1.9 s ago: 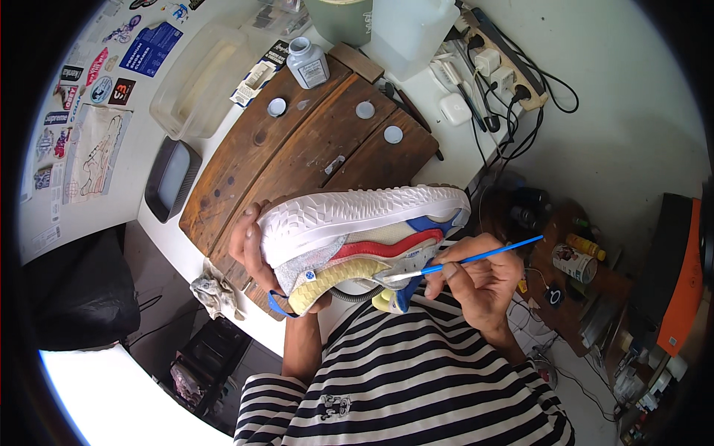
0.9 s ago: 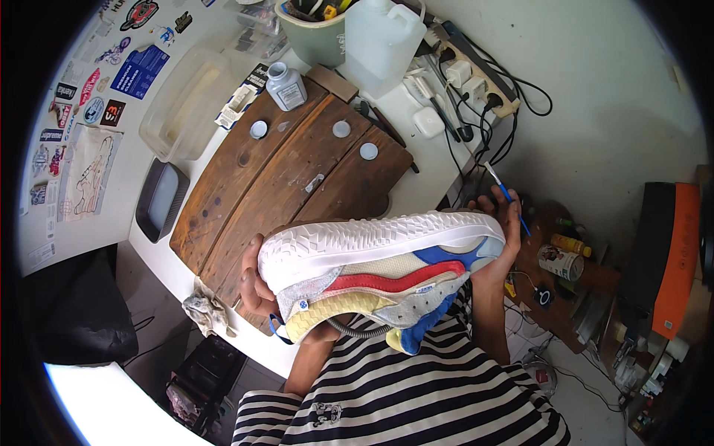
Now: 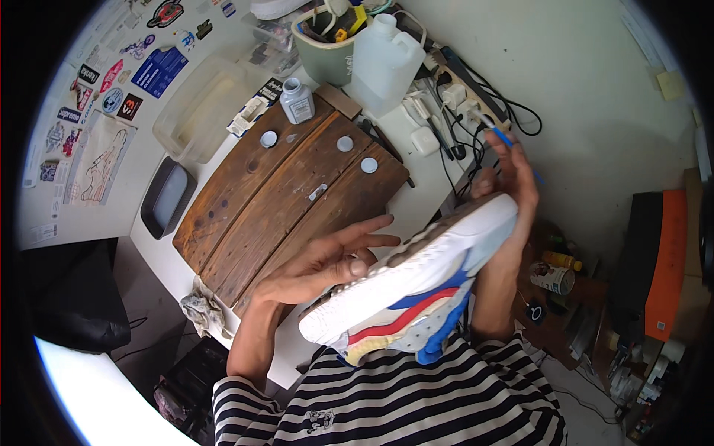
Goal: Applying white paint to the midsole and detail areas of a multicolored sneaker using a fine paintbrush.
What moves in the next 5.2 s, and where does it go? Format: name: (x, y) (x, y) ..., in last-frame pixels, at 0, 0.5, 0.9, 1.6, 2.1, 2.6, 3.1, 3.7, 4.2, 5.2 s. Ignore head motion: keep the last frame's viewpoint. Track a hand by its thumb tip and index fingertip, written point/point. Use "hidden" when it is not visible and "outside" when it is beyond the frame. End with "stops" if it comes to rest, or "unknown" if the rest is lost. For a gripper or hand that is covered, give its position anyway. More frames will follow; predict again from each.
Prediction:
multicolored sneaker: (411, 288) (389, 267) (346, 251) (194, 173) (162, 138) (164, 133) (194, 134) (315, 194) (338, 210) (339, 210)
blue fine paintbrush: (505, 140) (476, 134) (477, 135) (441, 148) (303, 126) (292, 117) (375, 106) (487, 205) (460, 231) (470, 237)
left hand: (355, 264)/(385, 232) (345, 225)/(376, 225) (308, 198)/(347, 197) (119, 188)/(154, 147) (95, 127)/(144, 103) (92, 125)/(142, 93) (110, 99)/(173, 82) (310, 100)/(340, 86) (351, 120)/(367, 107) (353, 118)/(371, 111)
right hand: (524, 150)/(501, 136) (493, 139)/(473, 128) (491, 148)/(476, 133) (447, 148)/(432, 142) (287, 138)/(289, 127) (280, 130)/(283, 123) (381, 99)/(374, 97) (490, 203)/(490, 183) (428, 242)/(430, 229) (426, 247)/(433, 228)

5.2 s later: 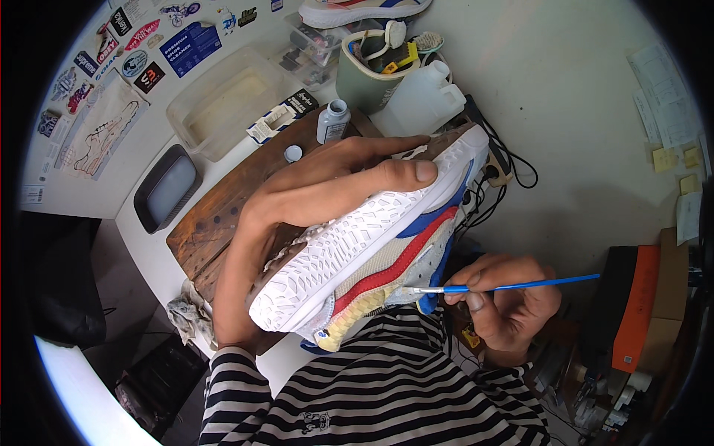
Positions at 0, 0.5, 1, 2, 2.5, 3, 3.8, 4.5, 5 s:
multicolored sneaker: (377, 245) (377, 247) (374, 244) (372, 240) (370, 236) (371, 236) (372, 237) (374, 237) (370, 220)
blue fine paintbrush: (500, 285) (503, 290) (493, 312) (490, 326) (496, 323) (501, 322) (487, 331) (500, 311) (503, 310)
left hand: (428, 172)/(410, 154) (429, 173)/(409, 155) (426, 173)/(405, 155) (423, 164)/(407, 147) (420, 155)/(403, 139) (425, 155)/(407, 143) (420, 158)/(402, 141) (425, 159)/(408, 144) (406, 143)/(395, 125)
right hand: (463, 290)/(472, 276) (465, 295)/(473, 283) (455, 307)/(467, 295) (450, 315)/(465, 304) (448, 315)/(465, 304) (456, 311)/(472, 302) (448, 313)/(463, 305) (444, 307)/(461, 294) (447, 305)/(467, 291)

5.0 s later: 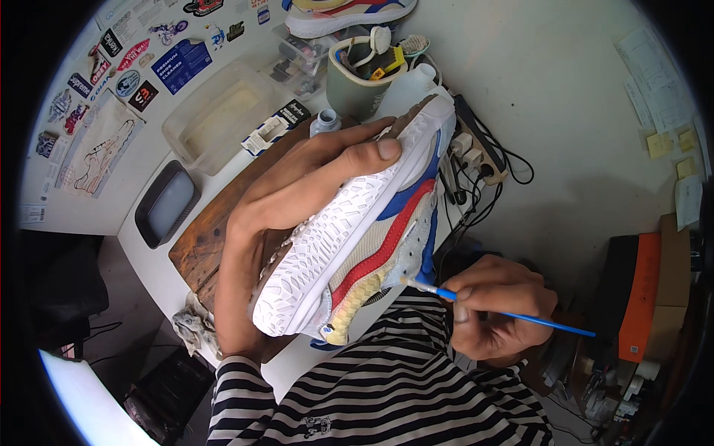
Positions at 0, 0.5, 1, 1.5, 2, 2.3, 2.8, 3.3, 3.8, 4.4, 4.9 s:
multicolored sneaker: (363, 226) (249, 148) (180, 151) (181, 150) (281, 188) (346, 221) (357, 237) stops
blue fine paintbrush: (498, 309) (473, 171) (323, 152) (324, 150) (511, 196) (495, 267) (478, 275) (480, 290) (475, 296) (465, 315) (466, 316)
left hand: (391, 150)/(383, 130) (192, 98)/(223, 69) (113, 127)/(151, 106) (108, 120)/(161, 114) (243, 130)/(282, 86) (362, 171)/(366, 117) (395, 193)/(382, 137) (383, 183)/(382, 126) stops
right hand: (442, 307)/(460, 292) (470, 179)/(466, 163) (309, 163)/(309, 153) (309, 160)/(309, 153) (524, 188)/(510, 178) (470, 268)/(478, 255) (445, 278)/(449, 270) (440, 287)/(443, 280) (433, 296)/(437, 285) (429, 305)/(429, 293) (424, 302)/(424, 293)

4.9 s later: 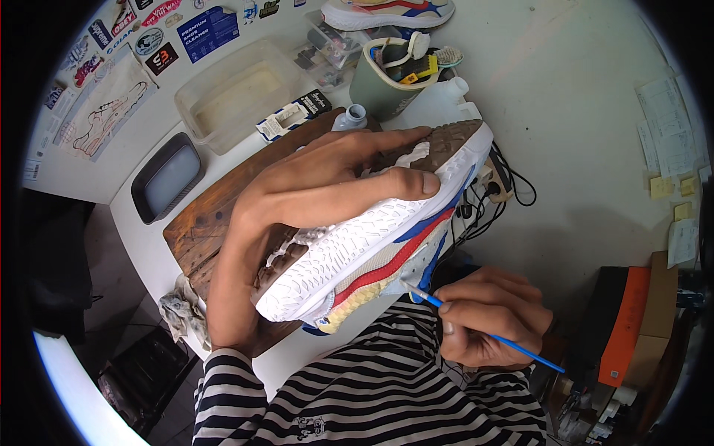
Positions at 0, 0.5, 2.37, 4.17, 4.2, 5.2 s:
multicolored sneaker: (376, 236) (376, 238) (181, 148) (359, 206) stops
blue fine paintbrush: (483, 327) (490, 317) (371, 165) (492, 281) (489, 284) (472, 315)
left hand: (423, 185)/(409, 133) (422, 188)/(410, 133) (116, 93)/(172, 87) (390, 152)/(380, 112) stops
right hand: (442, 311)/(448, 302) (445, 306)/(451, 297) (353, 170)/(356, 161) (465, 279)/(473, 264) (464, 282)/(472, 268) (441, 302)/(458, 285)

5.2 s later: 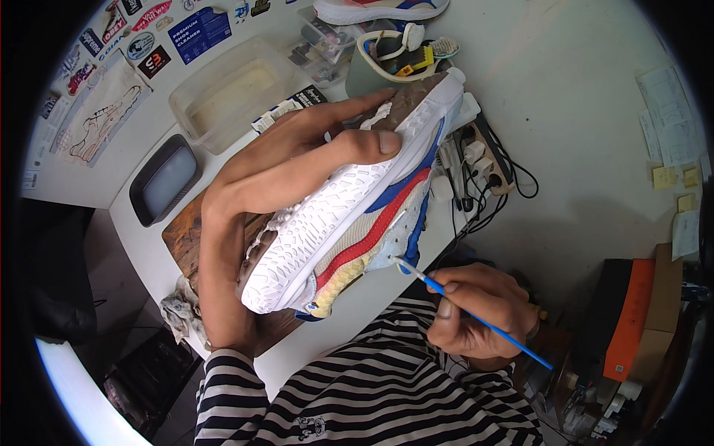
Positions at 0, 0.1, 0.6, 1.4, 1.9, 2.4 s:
blue fine paintbrush: (473, 313) (479, 312) (477, 309) (461, 328) (479, 309) (480, 301)
left hand: (387, 144)/(380, 103) (388, 143)/(381, 103) (386, 143)/(378, 105) (383, 137)/(377, 101) (380, 131)/(378, 99) (383, 130)/(382, 99)
right hand: (441, 300)/(459, 282) (439, 301)/(457, 283) (438, 299)/(454, 283) (438, 317)/(447, 307) (455, 301)/(467, 291) (465, 297)/(476, 286)

